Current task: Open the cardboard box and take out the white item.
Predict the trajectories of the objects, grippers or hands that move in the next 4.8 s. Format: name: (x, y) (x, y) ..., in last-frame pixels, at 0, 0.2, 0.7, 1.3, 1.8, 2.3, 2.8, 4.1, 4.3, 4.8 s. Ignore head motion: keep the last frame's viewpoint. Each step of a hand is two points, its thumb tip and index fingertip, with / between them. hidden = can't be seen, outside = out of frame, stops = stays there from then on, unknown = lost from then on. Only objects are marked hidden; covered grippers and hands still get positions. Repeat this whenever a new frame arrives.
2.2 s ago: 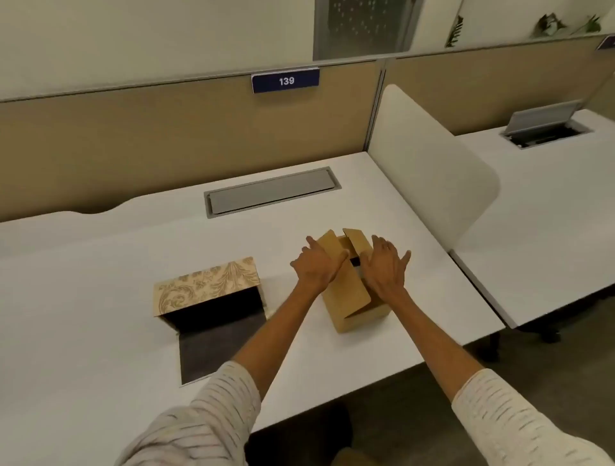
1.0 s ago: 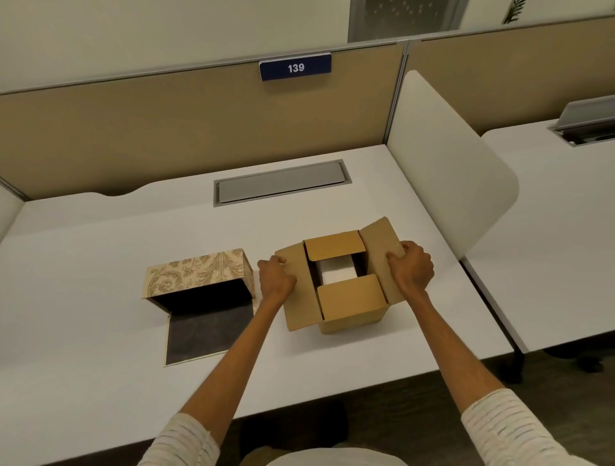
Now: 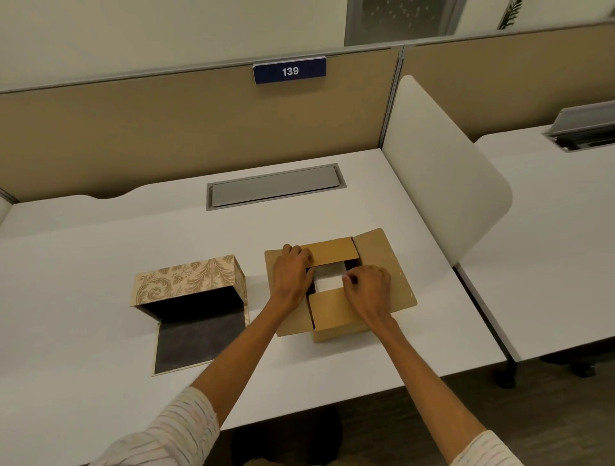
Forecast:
stack of white tissues: (331, 282) (331, 282) (331, 282) (331, 282) (331, 282) (335, 289) (333, 289) (325, 288) (327, 283) (316, 270)
left hand: (311, 269)/(308, 264) (312, 252)/(311, 253) (320, 246)/(321, 235) (312, 253)/(320, 240) (307, 256)/(316, 244) (338, 267)/(313, 257) (344, 266)/(317, 273) (338, 257)/(328, 267) (335, 249)/(334, 264) (306, 231)/(305, 239)
right hand: (347, 277)/(346, 280) (345, 284)/(345, 289) (345, 311)/(350, 320) (342, 339)/(341, 328) (344, 337)/(343, 331) (332, 296)/(350, 292) (322, 298)/(337, 305) (313, 296)/(323, 301) (315, 291)/(324, 292) (308, 282)/(315, 275)

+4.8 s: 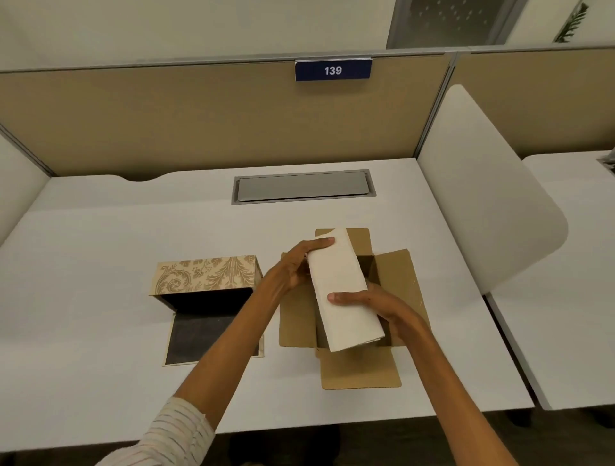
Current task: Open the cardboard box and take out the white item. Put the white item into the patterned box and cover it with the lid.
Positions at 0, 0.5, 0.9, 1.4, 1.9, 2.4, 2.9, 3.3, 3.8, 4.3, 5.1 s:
stack of white tissues: (344, 288) (242, 291) (174, 307) (205, 321) (209, 316) stops
patterned tissue box: (208, 292) (208, 292) (208, 292) (208, 292) (208, 292) (208, 292) (208, 292) (208, 292) (199, 277) (207, 274) (207, 276)
left hand: (336, 243)/(332, 249) (200, 258)/(202, 258) (126, 301)/(140, 299) (167, 316)/(180, 319) (164, 306)/(180, 315) (165, 305)/(175, 308) (165, 309)/(161, 305) (166, 307)/(163, 300) (162, 277)/(154, 259) (189, 268)/(180, 247) (191, 278)/(182, 257)
right hand: (333, 298)/(339, 290) (260, 306)/(265, 294) (192, 303)/(213, 289) (220, 309)/(254, 308) (241, 297)/(255, 300) (239, 300)/(254, 299) (240, 299)/(256, 292) (241, 298)/(257, 292) (229, 271)/(244, 255) (216, 264)/(230, 247) (215, 271)/(229, 254)

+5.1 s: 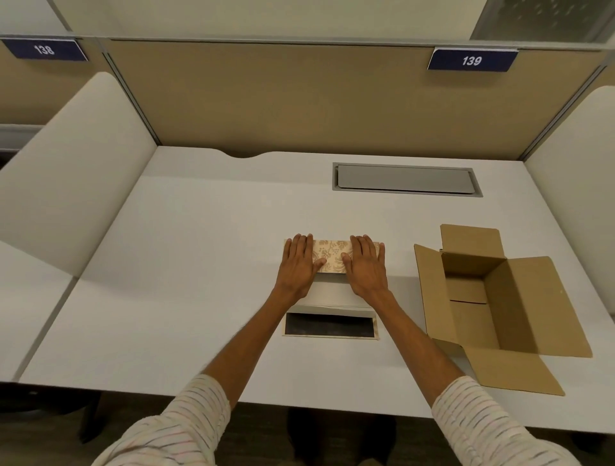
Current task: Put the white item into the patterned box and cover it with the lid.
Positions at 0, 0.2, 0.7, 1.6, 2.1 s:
patterned tissue box: (332, 258) (333, 263) (333, 286) (332, 295) (331, 304)
left hand: (322, 259)/(308, 237) (323, 265)/(308, 241) (326, 285)/(312, 272) (319, 290)/(297, 268) (313, 306)/(295, 281)
right hand: (345, 255)/(354, 239) (345, 261)/(354, 245) (346, 285)/(357, 268) (344, 290)/(366, 274) (346, 308)/(367, 285)

